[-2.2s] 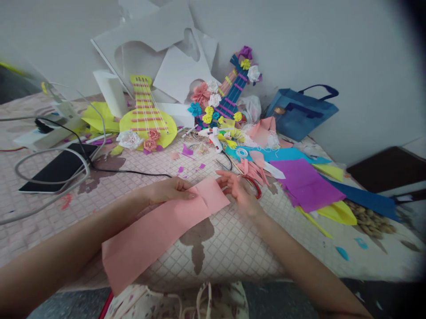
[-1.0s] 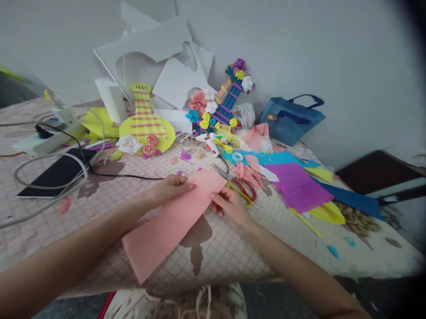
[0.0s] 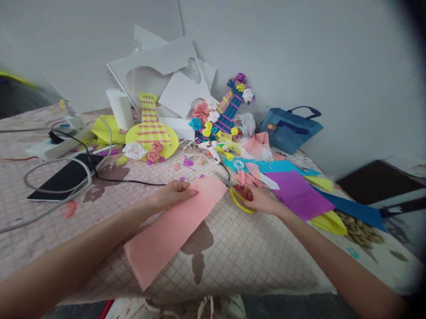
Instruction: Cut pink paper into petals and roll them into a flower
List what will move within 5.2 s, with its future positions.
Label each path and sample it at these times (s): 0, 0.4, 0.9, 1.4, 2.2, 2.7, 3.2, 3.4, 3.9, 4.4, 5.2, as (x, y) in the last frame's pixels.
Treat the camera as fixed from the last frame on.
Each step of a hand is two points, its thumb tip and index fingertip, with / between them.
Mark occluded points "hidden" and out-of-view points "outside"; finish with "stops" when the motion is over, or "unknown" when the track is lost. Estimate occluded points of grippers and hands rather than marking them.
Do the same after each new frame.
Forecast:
yellow and red scissors: (238, 194) (252, 208) (255, 224) (247, 226) (243, 229) (237, 223) (235, 220) (235, 220) (235, 220) (235, 220) (232, 216)
left hand: (198, 192)/(194, 201) (195, 188)/(194, 196) (193, 184)/(189, 194) (192, 184)/(190, 192) (193, 185)/(191, 193) (194, 187)/(188, 195) (193, 186)/(186, 195) (193, 186)/(188, 194) (194, 186)/(192, 194) unknown
right hand: (243, 201)/(247, 198) (253, 226)/(252, 216) (250, 249)/(251, 236) (245, 246)/(249, 239) (245, 248)/(245, 245) (236, 236)/(239, 237) (235, 238)/(239, 234) (235, 236)/(237, 233) (233, 231)/(240, 235) (233, 234)/(240, 234) (236, 232)/(234, 232)

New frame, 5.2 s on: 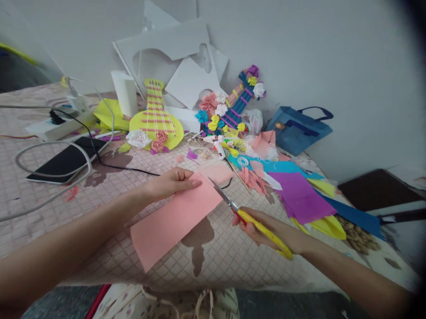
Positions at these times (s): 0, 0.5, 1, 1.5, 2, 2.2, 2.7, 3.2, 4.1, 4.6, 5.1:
long pink paper strip: (175, 217) (175, 217) (175, 216) (174, 217) (174, 217) (174, 217) (174, 218) (174, 217) (174, 219) (173, 213) (174, 206)
yellow and red scissors: (243, 214) (241, 215) (240, 214) (239, 213) (239, 213) (239, 212) (233, 206) (231, 205) (230, 207) (234, 203) (236, 205)
right hand: (241, 229)/(237, 228) (241, 228)/(236, 230) (237, 227)/(234, 229) (237, 230)/(239, 230) (236, 224)/(237, 231) (238, 224)/(234, 230) (230, 219)/(229, 221) (228, 219)/(232, 219) (229, 219)/(230, 221) (234, 211)/(229, 217) (235, 212)/(226, 217)

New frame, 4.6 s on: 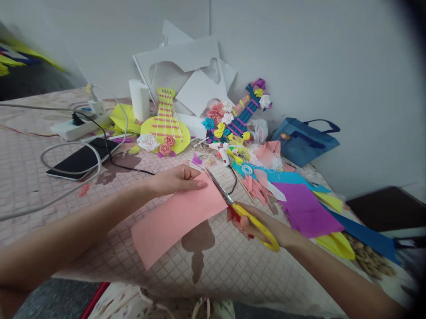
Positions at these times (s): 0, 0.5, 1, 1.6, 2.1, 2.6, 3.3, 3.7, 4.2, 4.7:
long pink paper strip: (177, 215) (179, 208) (180, 210) (177, 209) (161, 188) (174, 189) (177, 194) (197, 200) (195, 202) (196, 205)
yellow and red scissors: (237, 208) (237, 209) (240, 212) (238, 203) (241, 197) (263, 202) stops
small pink paper offcut: (210, 174) (210, 174) (210, 174) (210, 174) (210, 174) (202, 195) (225, 167) hidden hidden hidden
left hand: (206, 185)/(204, 195) (206, 183)/(202, 192) (210, 184)/(206, 193) (204, 183)/(200, 192) (172, 158)/(173, 163) (188, 156)/(185, 161) (195, 166)/(190, 173) (222, 179)/(211, 185) (218, 175)/(207, 184) (220, 177)/(208, 187)
right hand: (236, 218)/(231, 224) (237, 219)/(227, 224) (234, 223)/(232, 227) (228, 209)/(233, 214) (239, 198)/(243, 192) (211, 189)/(212, 185) (230, 164)/(229, 164) (228, 181)/(228, 188) (223, 185)/(224, 189) (221, 184)/(225, 190)

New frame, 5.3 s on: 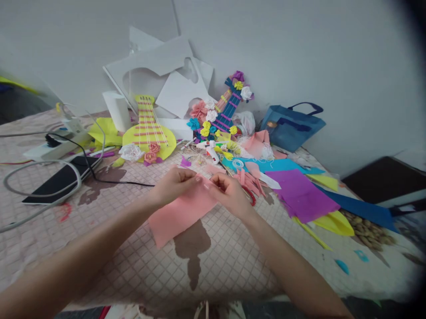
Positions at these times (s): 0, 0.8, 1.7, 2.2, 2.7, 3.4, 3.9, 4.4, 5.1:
long pink paper strip: (183, 211) (183, 210) (182, 209) (183, 206) (184, 206) (192, 207) (183, 227) (185, 228) (187, 223)
left hand: (203, 179)/(200, 189) (203, 179)/(197, 189) (200, 175)/(197, 184) (200, 175)/(198, 183) (203, 181)/(197, 191) (173, 211)/(171, 216) (165, 213)/(166, 203) (198, 263)/(200, 226) (214, 210)/(215, 203)
right hand: (206, 186)/(212, 190) (208, 186)/(211, 190) (211, 185)/(213, 189) (220, 173)/(215, 184) (215, 180)/(217, 185) (227, 189)/(229, 194) (222, 215)/(222, 220) stops

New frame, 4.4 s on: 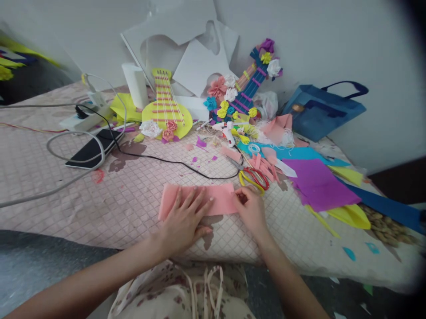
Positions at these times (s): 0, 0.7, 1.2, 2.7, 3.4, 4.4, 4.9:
left hand: (211, 230)/(214, 201) (228, 188)/(229, 183) (229, 189)/(224, 189) (213, 225)/(212, 197) (171, 210)/(166, 184) (171, 205)/(174, 178) (175, 214)/(183, 188)
right hand: (235, 195)/(234, 198) (235, 193)/(234, 197) (242, 188)/(239, 197) (235, 195)/(235, 197) (235, 195)/(234, 197) (236, 204)/(231, 189) (222, 227)/(221, 201)

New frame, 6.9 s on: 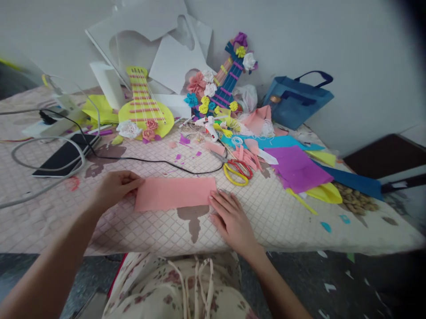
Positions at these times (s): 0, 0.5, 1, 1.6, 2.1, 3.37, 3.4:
left hand: (146, 182)/(142, 184) (149, 182)/(144, 185) (150, 182)/(145, 185) (147, 180)/(143, 187) (139, 200)/(140, 180) (166, 154)/(170, 133) (165, 153)/(169, 132)
right hand: (214, 215)/(208, 199) (214, 216)/(208, 199) (209, 210)/(206, 189) (207, 209)/(207, 187) (206, 209)/(206, 186) (174, 162)/(180, 165) (175, 159)/(182, 162)

